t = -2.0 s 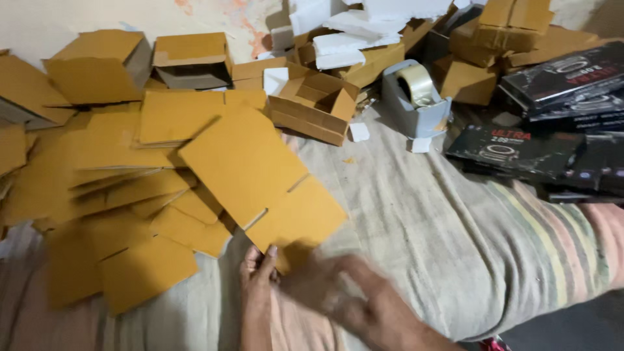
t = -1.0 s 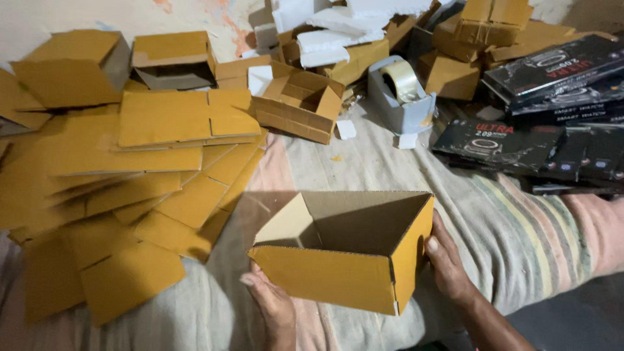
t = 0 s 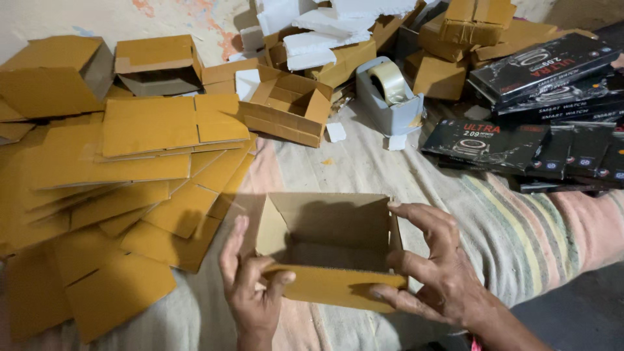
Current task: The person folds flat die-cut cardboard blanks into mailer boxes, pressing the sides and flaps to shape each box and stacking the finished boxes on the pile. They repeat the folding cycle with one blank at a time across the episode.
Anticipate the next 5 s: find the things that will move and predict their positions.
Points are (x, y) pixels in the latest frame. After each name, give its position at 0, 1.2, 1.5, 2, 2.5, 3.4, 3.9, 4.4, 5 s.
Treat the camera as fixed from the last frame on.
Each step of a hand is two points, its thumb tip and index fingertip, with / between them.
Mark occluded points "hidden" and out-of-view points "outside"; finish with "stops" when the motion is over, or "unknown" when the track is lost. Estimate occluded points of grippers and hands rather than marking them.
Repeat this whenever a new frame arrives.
yellow cardboard box: (331, 252) (339, 239) (339, 239) (339, 238) (344, 237) (344, 247) (353, 246) (347, 243) (345, 244)
left hand: (291, 272)/(275, 263) (320, 199)/(323, 198) (330, 200)/(324, 192) (290, 290)/(267, 249) (320, 272)/(320, 261) (306, 257)/(299, 231) (291, 260)/(289, 226) (355, 229)/(337, 198) (354, 217)/(343, 200)
right hand: (378, 297)/(395, 263) (386, 263)/(396, 222) (377, 270)/(380, 224) (385, 268)/(374, 215) (388, 253)/(386, 204) (381, 233)/(380, 198) (308, 261)/(305, 215) (362, 228)/(366, 189) (370, 228)/(366, 191)

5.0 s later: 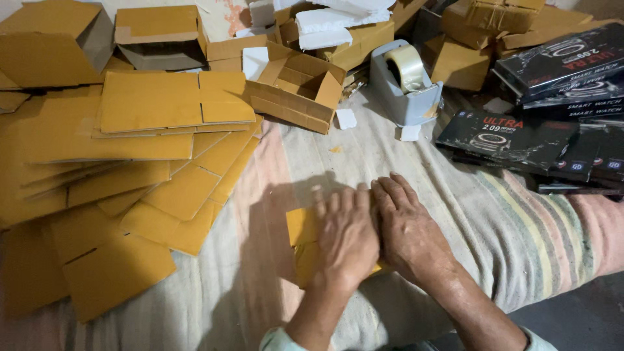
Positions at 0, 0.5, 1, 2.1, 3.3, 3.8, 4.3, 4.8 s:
left hand: (364, 208)/(353, 190) (315, 205)/(303, 212) (339, 219)/(327, 198) (331, 219)/(322, 216) (326, 297)/(303, 229) (338, 286)/(318, 230) (347, 275)/(329, 228) (356, 282)/(330, 226)
right hand: (380, 220)/(379, 182) (384, 225)/(375, 184) (384, 224)/(377, 185) (362, 212)/(373, 197) (395, 273)/(388, 200) (384, 262)/(374, 214) (375, 265)/(364, 217) (359, 270)/(359, 220)

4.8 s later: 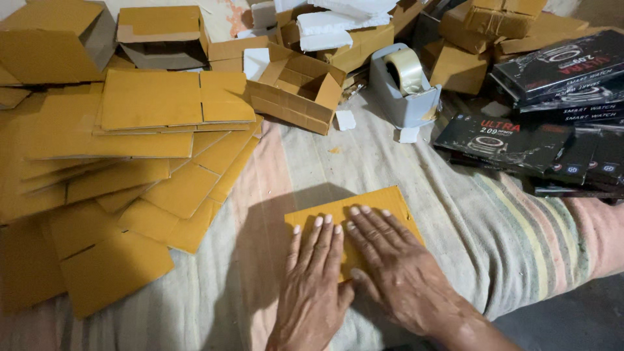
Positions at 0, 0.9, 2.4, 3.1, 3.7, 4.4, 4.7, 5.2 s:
yellow cardboard box: (354, 237) (357, 241) (359, 243) (354, 239) (355, 240) (351, 239) (350, 238) (354, 203)
left hand: (354, 282)/(330, 226) (332, 217)/(322, 208) (348, 295)/(326, 226) (341, 268)/(330, 221) (341, 269)/(326, 225) (303, 243)/(301, 233) (310, 257)/(295, 217) (308, 270)/(279, 217)
right hand: (357, 270)/(358, 220) (341, 224)/(341, 200) (356, 276)/(346, 223) (362, 266)/(351, 222) (362, 269)/(352, 221) (392, 225)/(407, 204) (405, 221)/(401, 191) (401, 229)/(405, 190)

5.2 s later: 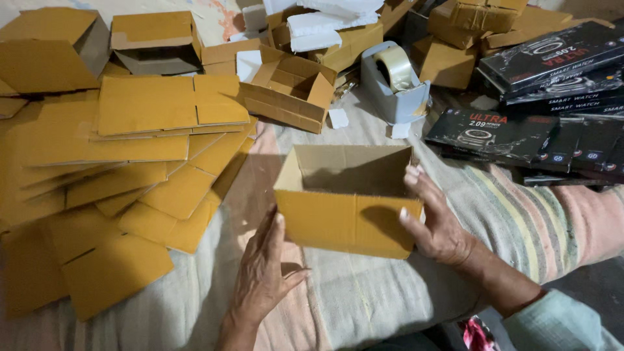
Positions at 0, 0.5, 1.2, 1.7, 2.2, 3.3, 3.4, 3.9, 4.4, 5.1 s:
yellow cardboard box: (349, 200) (336, 237) (339, 234) (333, 283) (335, 283) (337, 281) (336, 280) (356, 247) (357, 250) (356, 254)
left hand: (306, 268)/(276, 216) (266, 261)/(279, 223) (275, 235)/(290, 221) (244, 305)/(266, 256) (296, 329)/(286, 275) (300, 287)/(285, 266) (295, 287)/(294, 271) (321, 245)/(319, 228) (301, 256)/(306, 236) (274, 280)/(288, 255)
right hand: (396, 224)/(399, 186) (407, 331)/(394, 306) (371, 318)/(373, 266) (370, 338)/(354, 291) (374, 330)/(366, 264) (378, 270)/(376, 248) (374, 282)/(372, 253) (357, 244)/(374, 199) (340, 246)/(349, 207) (291, 271)/(297, 225)

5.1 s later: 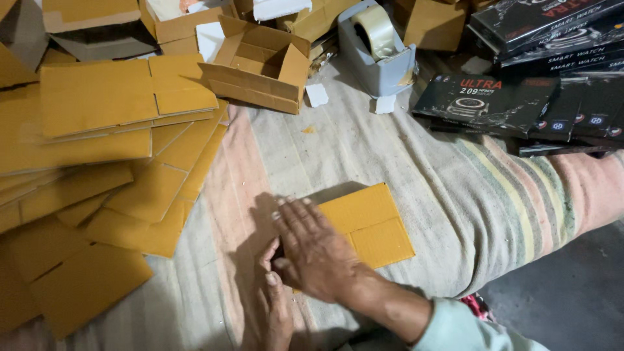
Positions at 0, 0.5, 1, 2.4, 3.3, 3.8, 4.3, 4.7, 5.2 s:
left hand: (263, 271)/(277, 243) (358, 222)/(345, 187) (304, 218)/(297, 221) (324, 206)/(312, 210) (306, 209)/(299, 214) (316, 205)/(313, 207) (349, 242)/(326, 203) (347, 290)/(323, 219) (329, 291)/(300, 229)
right hand: (279, 261)/(282, 213) (375, 212)/(384, 177) (384, 206)/(385, 177) (334, 207)/(344, 191) (361, 196)/(369, 187) (328, 206)/(339, 201) (345, 216)/(349, 184) (348, 287)/(332, 212) (378, 261)/(365, 196)

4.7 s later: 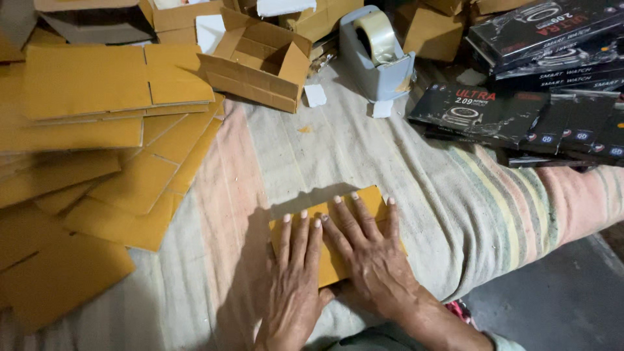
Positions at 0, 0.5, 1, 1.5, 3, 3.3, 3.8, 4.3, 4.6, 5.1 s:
yellow cardboard box: (336, 241) (331, 238) (329, 238) (331, 236) (327, 234) (323, 236) (328, 233) stops
left hand: (336, 293)/(316, 220) (317, 293)/(292, 229) (328, 287)/(304, 225) (316, 282)/(305, 221) (315, 250)/(299, 216) (299, 252)/(276, 217) (304, 196)/(297, 200) (308, 206)/(303, 204) (306, 204)/(298, 207) (307, 203)/(298, 212)
right hand: (337, 290)/(324, 214) (367, 265)/(358, 200) (362, 250)/(342, 208) (332, 261)/(317, 219) (330, 255)/(329, 212) (348, 237)/(356, 194) (320, 205)/(331, 199) (314, 211)/(321, 200) (317, 206)/(328, 199) (322, 202)/(339, 199)

